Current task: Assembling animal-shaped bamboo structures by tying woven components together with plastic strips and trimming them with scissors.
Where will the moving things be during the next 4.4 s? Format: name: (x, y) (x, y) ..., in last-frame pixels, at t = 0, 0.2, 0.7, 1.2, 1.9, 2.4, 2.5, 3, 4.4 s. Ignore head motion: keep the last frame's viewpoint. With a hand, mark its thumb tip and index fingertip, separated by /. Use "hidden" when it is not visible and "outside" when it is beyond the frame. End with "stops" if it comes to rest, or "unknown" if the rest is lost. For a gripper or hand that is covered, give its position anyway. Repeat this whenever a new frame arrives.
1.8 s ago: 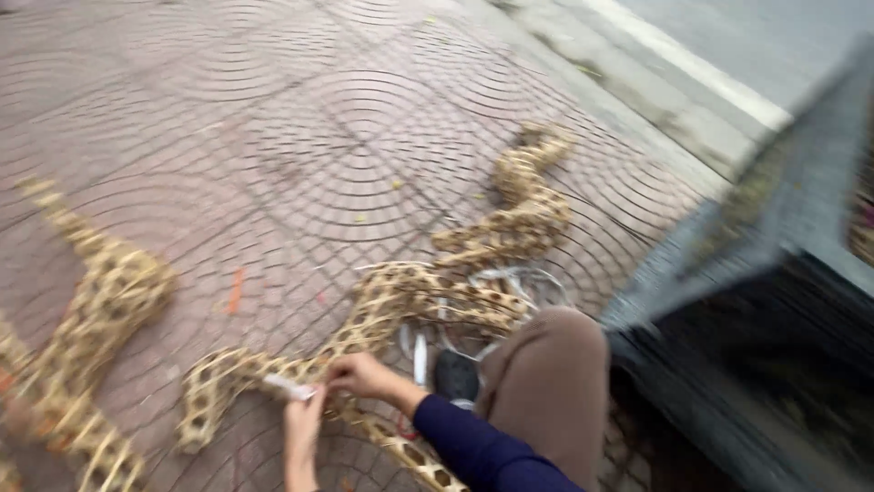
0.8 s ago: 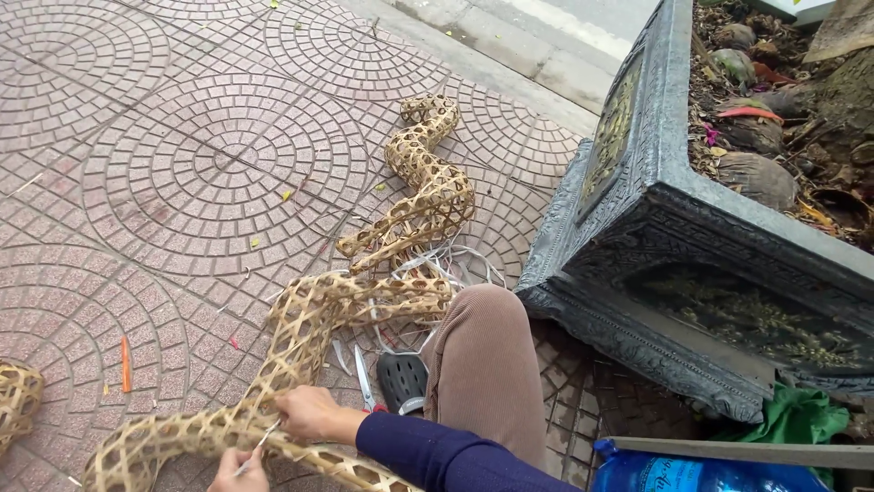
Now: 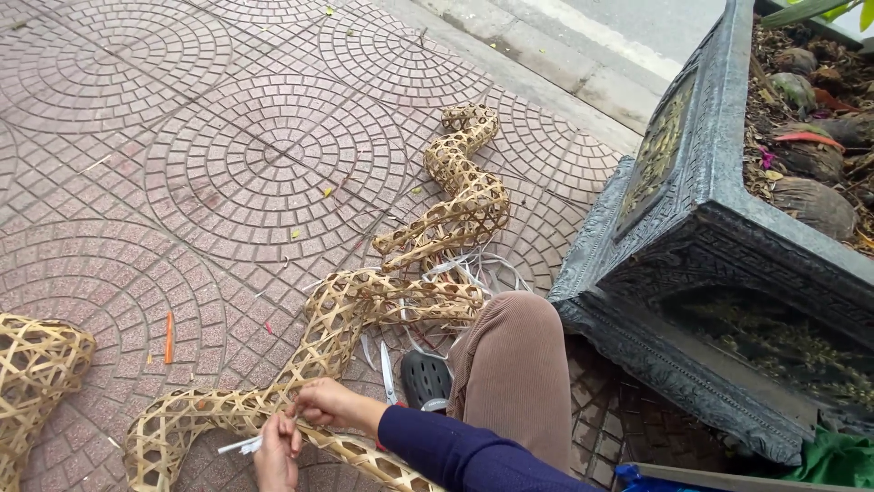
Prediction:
white plastic strip: (246, 446) (285, 409) (236, 395) (246, 389) (237, 393) (232, 396) (233, 394) (277, 375) (326, 410)
left hand: (274, 416)/(285, 427) (283, 408)/(294, 420) (268, 413)/(255, 405) (252, 405)/(254, 402) (238, 406)/(245, 403) (236, 409)/(241, 406) (240, 408)/(244, 404) (274, 388)/(278, 386) (314, 431)/(311, 426)
right hand: (299, 404)/(299, 414) (290, 416)/(300, 421) (312, 350)/(311, 366) (327, 327)/(328, 331) (304, 352)/(303, 349) (301, 356)/(301, 354) (298, 360)/(298, 356) (282, 378)/(281, 373) (340, 397)/(341, 394)

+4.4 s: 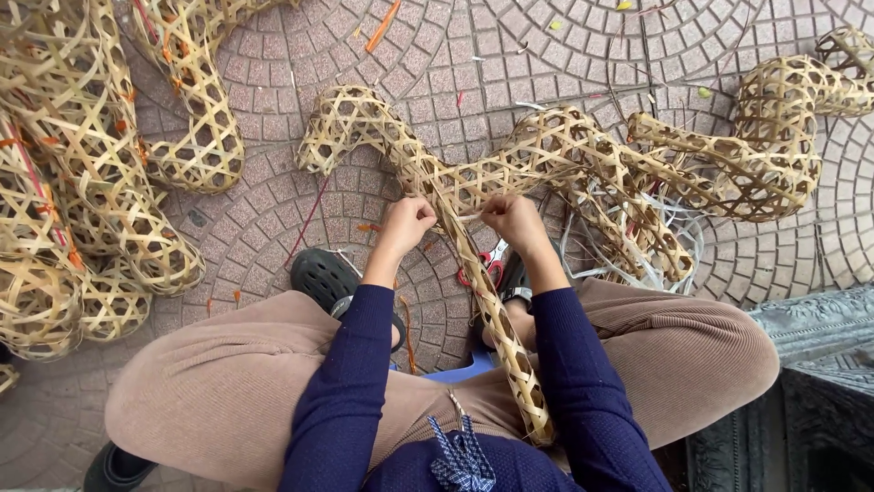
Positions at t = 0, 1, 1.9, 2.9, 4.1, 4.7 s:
woven bamboo animal frame: (478, 184) (492, 179) (500, 177) (507, 186) stops
left hand: (434, 224)/(435, 218) (439, 237)/(446, 220) (439, 226)/(434, 238) (458, 221)/(469, 212) (454, 215)/(452, 214) (452, 216)/(460, 207)
right hand: (479, 222)/(480, 220) (462, 226)/(452, 222) (481, 211)/(479, 214) (453, 216)/(450, 219) (466, 214)/(470, 224) (466, 225)/(463, 217)

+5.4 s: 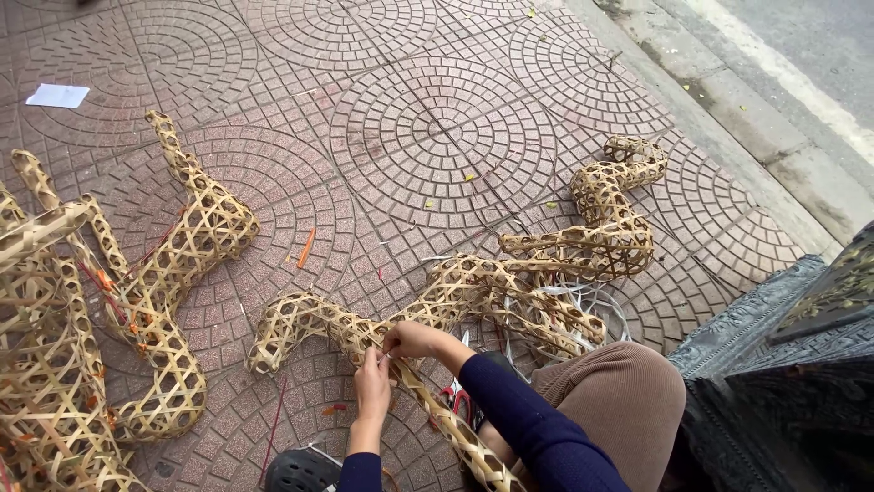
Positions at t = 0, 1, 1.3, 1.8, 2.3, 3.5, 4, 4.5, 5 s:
woven bamboo animal frame: (423, 314) (423, 315) (423, 320) (426, 318) (428, 320) (416, 319) (410, 319) (401, 308) (413, 305)
red-handled scissors: (459, 385) (459, 385) (459, 385) (459, 385) (459, 385) (459, 385) (459, 385) (443, 361) (436, 379)
left hand: (384, 358)/(384, 358) (376, 355)/(380, 364) (374, 360)/(377, 356) (387, 367)/(389, 364) (391, 368)/(392, 369) (383, 363)/(379, 363) (379, 368)/(381, 368) (391, 359)/(386, 360) (358, 350)/(357, 352)
right hand: (393, 358)/(389, 357) (393, 347)/(391, 353) (383, 356)/(383, 362) (391, 361)/(391, 365) (390, 361)/(381, 360) (382, 364)/(377, 363) (385, 345)/(379, 335) (438, 396)/(450, 394) (433, 392)/(438, 392)

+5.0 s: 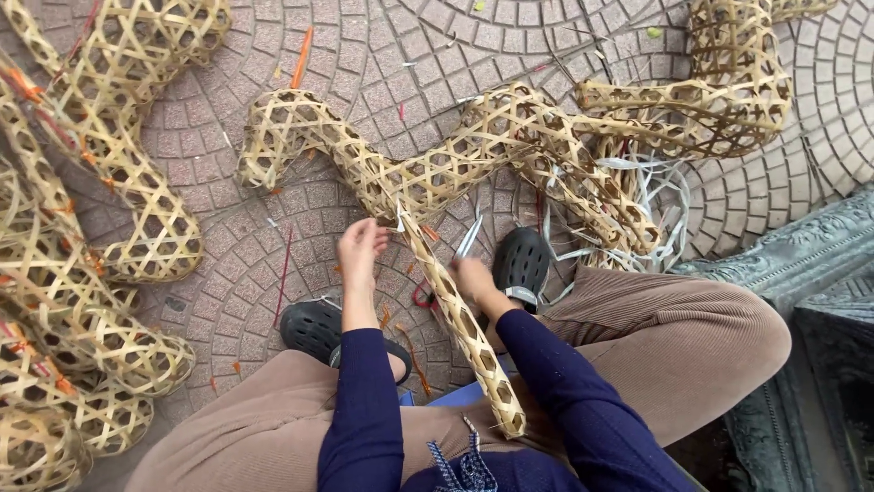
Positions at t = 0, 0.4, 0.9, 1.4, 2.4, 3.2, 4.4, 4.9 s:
long white plastic strip: hidden hidden (463, 222) (467, 254) (431, 246) (459, 205) (456, 213) (457, 218)
red-handled scissors: (457, 257) (446, 278) stops
left hand: (375, 219)/(373, 218) (360, 217)/(360, 210) (437, 221)/(451, 225) (453, 260)/(465, 244) (413, 244)/(414, 243) (449, 245)/(447, 241) (445, 247)/(444, 224) (461, 253)/(459, 216)
right hand: (451, 265)/(456, 265) (508, 219)/(512, 216) (486, 210)/(472, 182) (485, 267)/(478, 259) (438, 241)/(438, 244) (448, 255)/(453, 258) (462, 259)/(465, 265) (466, 244)/(475, 250)

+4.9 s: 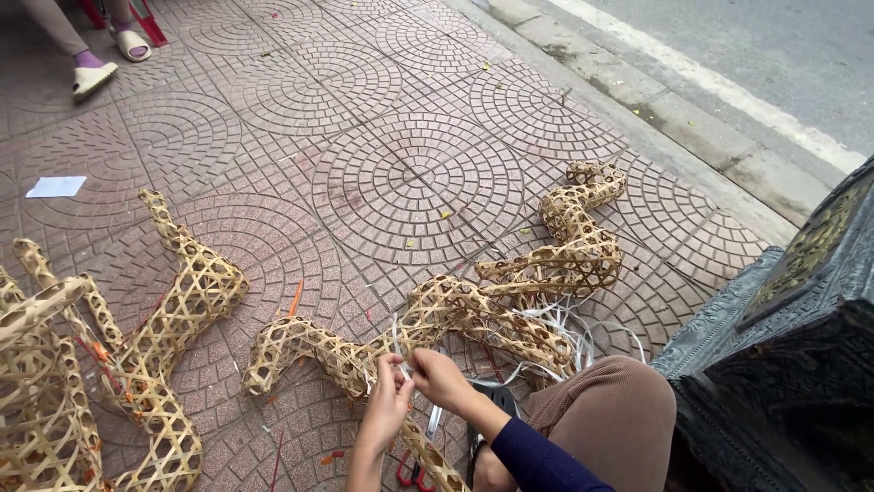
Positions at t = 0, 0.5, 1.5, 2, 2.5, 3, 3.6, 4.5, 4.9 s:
woven bamboo animal frame: (407, 335) (407, 335) (407, 335) (407, 335) (407, 335) (407, 335) (407, 335) (407, 335) (389, 343)
long white plastic strip: (400, 355) (383, 359) (453, 342) (402, 379) (382, 396) (383, 349) (399, 341) (401, 339) (433, 332)
left hand: (410, 382)/(402, 354) (403, 365)/(406, 349) (322, 367)/(340, 354) (210, 395)/(205, 373) (177, 412)/(162, 405) (323, 361)/(329, 335) (349, 361)/(345, 326) (413, 368)/(419, 363) (342, 362)/(341, 357)
right hand: (414, 376)/(420, 377) (405, 369)/(412, 371) (582, 291)/(583, 317) (616, 364)/(621, 383) (643, 409)/(637, 433) (655, 354)/(663, 356) (444, 336)/(438, 352) (406, 341)/(399, 340) (429, 311)/(423, 314)

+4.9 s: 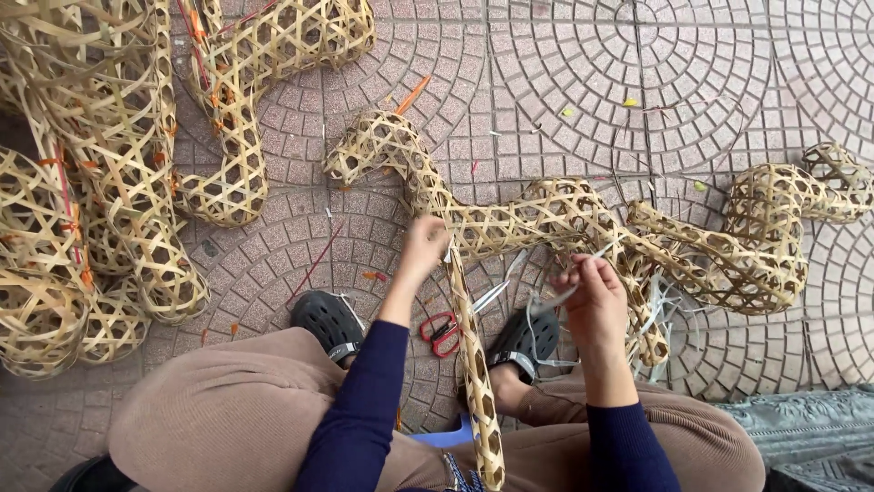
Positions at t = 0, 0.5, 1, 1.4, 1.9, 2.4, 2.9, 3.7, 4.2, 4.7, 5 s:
woven bamboo animal frame: (489, 228) (488, 228) (559, 171) (535, 202) (542, 192) (536, 206) (526, 203) (508, 187) (514, 191) (520, 181) (520, 191)
long white plastic strip: (574, 284) (551, 259) (596, 256) (530, 276) (542, 245) (528, 261) (519, 254) (488, 288) (491, 286) (496, 249) (494, 247)
left hand: (450, 234)/(451, 227) (440, 207)/(433, 208) (518, 185)/(514, 173) (457, 267)/(455, 258) (472, 241)/(467, 214) (481, 270)/(463, 234) (481, 264)/(460, 234) (471, 239)/(445, 202) (475, 239)/(453, 210) (476, 243)/(458, 214) (478, 250)/(462, 220)
right hand: (587, 261)/(575, 257) (547, 269)/(535, 269) (571, 249)/(571, 226) (499, 270)/(504, 253) (511, 240)/(521, 241) (491, 260)/(504, 257) (485, 256)/(491, 254) (508, 304)/(502, 294) (497, 276)/(490, 281) (489, 259)/(496, 250) (484, 258)/(533, 209)

